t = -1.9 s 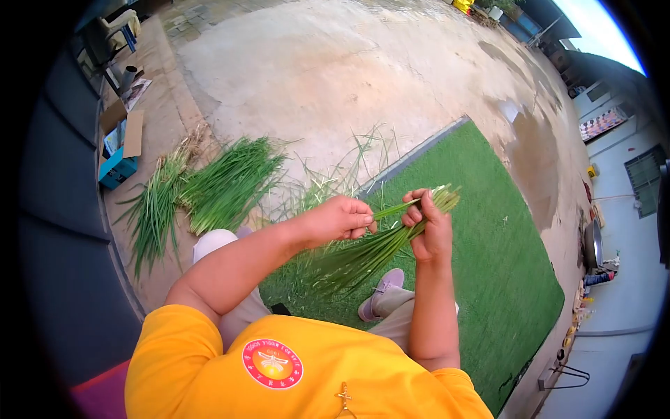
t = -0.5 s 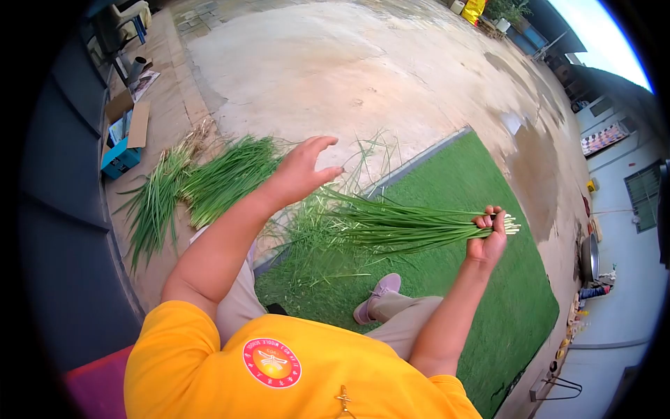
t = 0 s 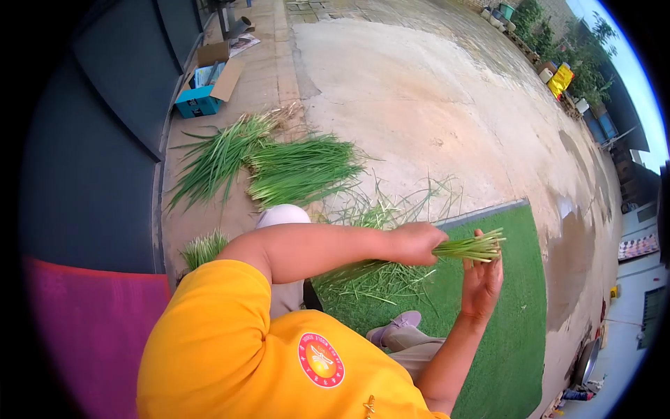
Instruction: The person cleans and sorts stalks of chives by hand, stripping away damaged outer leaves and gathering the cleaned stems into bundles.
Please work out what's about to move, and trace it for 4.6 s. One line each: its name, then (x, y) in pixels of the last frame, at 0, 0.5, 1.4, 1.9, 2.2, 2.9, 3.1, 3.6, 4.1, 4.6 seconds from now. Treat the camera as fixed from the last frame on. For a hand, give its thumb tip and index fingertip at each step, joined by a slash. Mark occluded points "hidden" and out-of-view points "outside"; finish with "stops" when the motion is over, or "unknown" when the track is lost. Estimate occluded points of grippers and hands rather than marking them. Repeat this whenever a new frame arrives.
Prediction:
bunch of chives with white stem ends: (414, 252) (176, 225) hidden hidden hidden hidden hidden hidden hidden hidden
bunch of chives with brownish stem ends: hidden hidden hidden hidden hidden (300, 193) (300, 193) (304, 182) (310, 185) (314, 139)
left hand: (432, 259)/(434, 251) (182, 236)/(178, 226) unknown
right hand: (499, 254)/(490, 241) (490, 296)/(478, 302) unknown

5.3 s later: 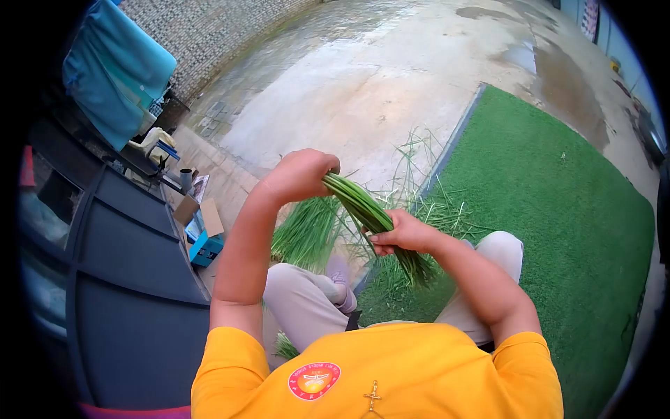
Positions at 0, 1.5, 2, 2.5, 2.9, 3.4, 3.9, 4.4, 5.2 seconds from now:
bunch of chives with brownish stem ends: (372, 216) (405, 188) (406, 197) (441, 186) (474, 171) (473, 168) (452, 173) (452, 171) (442, 178)
long-leaved stalk with root: hidden hidden (348, 163) (313, 151) (297, 146) hidden hidden hidden hidden
left hand: (326, 191)/(331, 176) (359, 158)/(346, 148) (332, 148)/(336, 153) (277, 147)/(282, 148) (269, 157)/(274, 158) (341, 181)/(339, 166) (355, 154)/(359, 157) (339, 158)/(355, 156) (312, 149)/(314, 157)
right hand: (374, 242)/(368, 231) (394, 185)/(384, 207) (396, 183)/(386, 209) (425, 173)/(414, 196) (463, 148)/(446, 168) (463, 147)/(446, 167) (440, 156)/(424, 182) (438, 155)/(422, 182) (411, 186)/(412, 190)

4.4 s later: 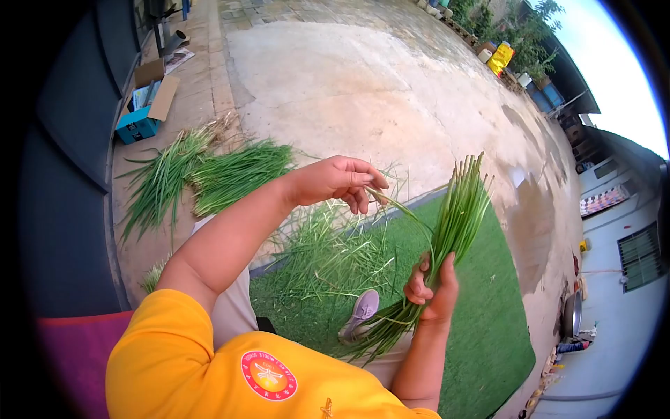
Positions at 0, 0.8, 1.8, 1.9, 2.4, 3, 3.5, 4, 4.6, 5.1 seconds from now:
bunch of chives with brownish stem ends: (440, 259) (426, 258) (447, 264) (450, 265) (425, 261) (430, 264) (379, 228) (370, 207) (373, 221) (364, 238)
left hand: (370, 176)/(384, 185) (346, 138)/(340, 146) (344, 157)/(337, 162) (338, 156)/(337, 159) (380, 182)/(386, 183) (305, 164)/(302, 150) (396, 239)/(392, 235) (382, 212)/(392, 206) (389, 207)/(396, 222) (379, 225)/(384, 246)
right hand: (454, 252)/(426, 264) (414, 260)/(409, 261) (443, 272)/(432, 275) (445, 273)/(434, 277) (421, 274)/(410, 275) (421, 263)/(412, 261) (350, 239)/(353, 242) (448, 218)/(439, 211) (438, 220)/(431, 223) (426, 219)/(423, 211)

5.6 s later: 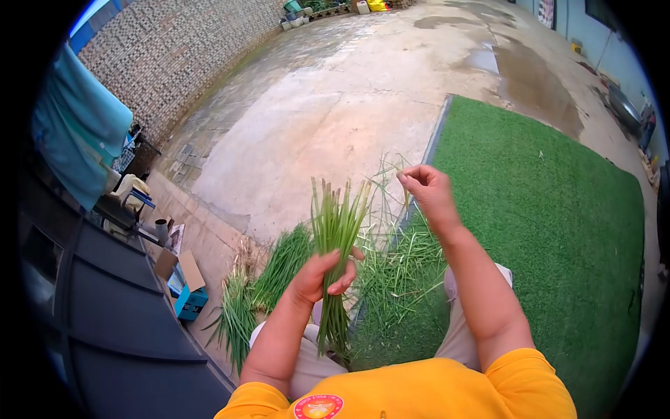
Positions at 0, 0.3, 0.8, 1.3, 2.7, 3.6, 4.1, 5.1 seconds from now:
bunch of chives with brownish stem ends: (333, 264) (333, 263) (335, 250) (354, 246) (335, 244) (333, 246) (347, 239) (302, 233)
single chive stalk: hidden hidden (364, 224) (381, 228) (377, 221) (373, 238) (371, 230) (384, 236)
left hand: (337, 249)/(359, 257) (340, 248)/(359, 254) (336, 229)/(348, 231) (371, 242)/(370, 238) (352, 241)/(351, 239) (349, 238)/(355, 232) (370, 239)/(367, 235) (316, 230)/(313, 230)
right hand: (401, 179)/(401, 181) (385, 204)/(392, 206) (393, 191)/(390, 200) (412, 178)/(403, 191) (420, 163)/(420, 172) (387, 200)/(380, 199) (376, 225)/(370, 216) (390, 240)/(391, 238)

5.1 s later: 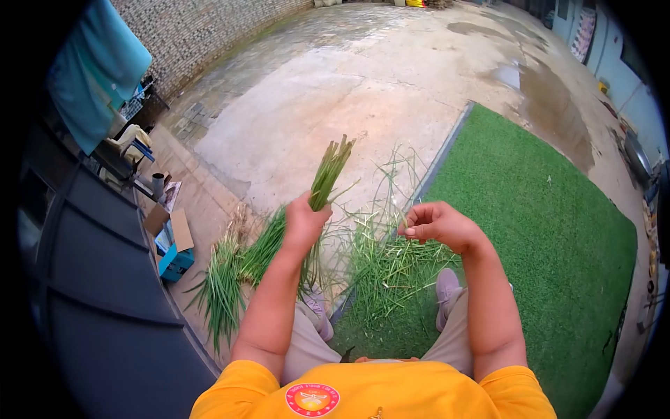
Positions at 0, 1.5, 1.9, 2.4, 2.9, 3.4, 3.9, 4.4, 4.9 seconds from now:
bunch of chives with brownish stem ends: (315, 207) (330, 226) (333, 227) (346, 226) (324, 223) (325, 222) (345, 230) (339, 231) (339, 232)
single chive stalk: (403, 225) (399, 215) (411, 217) (373, 231) (368, 221) (336, 222) (401, 220) (409, 217) (413, 213)
left hand: (330, 207)/(327, 206) (342, 210)/(345, 210) (345, 208)/(348, 208) (359, 207)/(361, 208) (328, 194)/(331, 194) (330, 198)/(332, 196) (356, 215)/(359, 213) (348, 214)/(352, 211) (349, 213)/(354, 213)
right hand: (408, 230)/(410, 229) (400, 198)/(399, 203) (417, 190)/(416, 195) (397, 217)/(395, 219) (386, 237)/(388, 241) (390, 219)/(383, 219) (401, 202)/(389, 204) (414, 194)/(402, 194) (419, 190)/(406, 190)

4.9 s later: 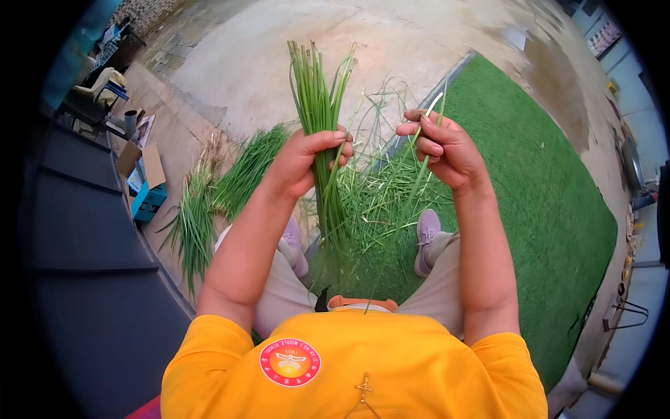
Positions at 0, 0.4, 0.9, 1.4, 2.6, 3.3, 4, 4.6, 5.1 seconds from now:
bunch of chives with brownish stem ends: (325, 155) (320, 149) (330, 143) (320, 146) (338, 126) (321, 138) (314, 138) (320, 140) (282, 119)
single chive stalk: hidden hidden (377, 168) (368, 200) (377, 191) (377, 179) (335, 159) (358, 186) (374, 202)
left hand: (339, 133)/(345, 134) (339, 134)/(342, 132) (355, 133)/(355, 130) (346, 137)/(346, 135) (353, 127)/(347, 122) (341, 114)/(335, 102) (330, 108)/(329, 108) (339, 117)/(337, 120) (306, 100)/(303, 102)
right hand: (424, 117)/(408, 115) (403, 132)/(401, 122) (381, 133)/(378, 138) (354, 168)/(351, 175) (373, 156)/(365, 166) (364, 158)/(363, 166) (375, 153)/(364, 151) (352, 166)/(343, 175) (362, 169)/(359, 184)

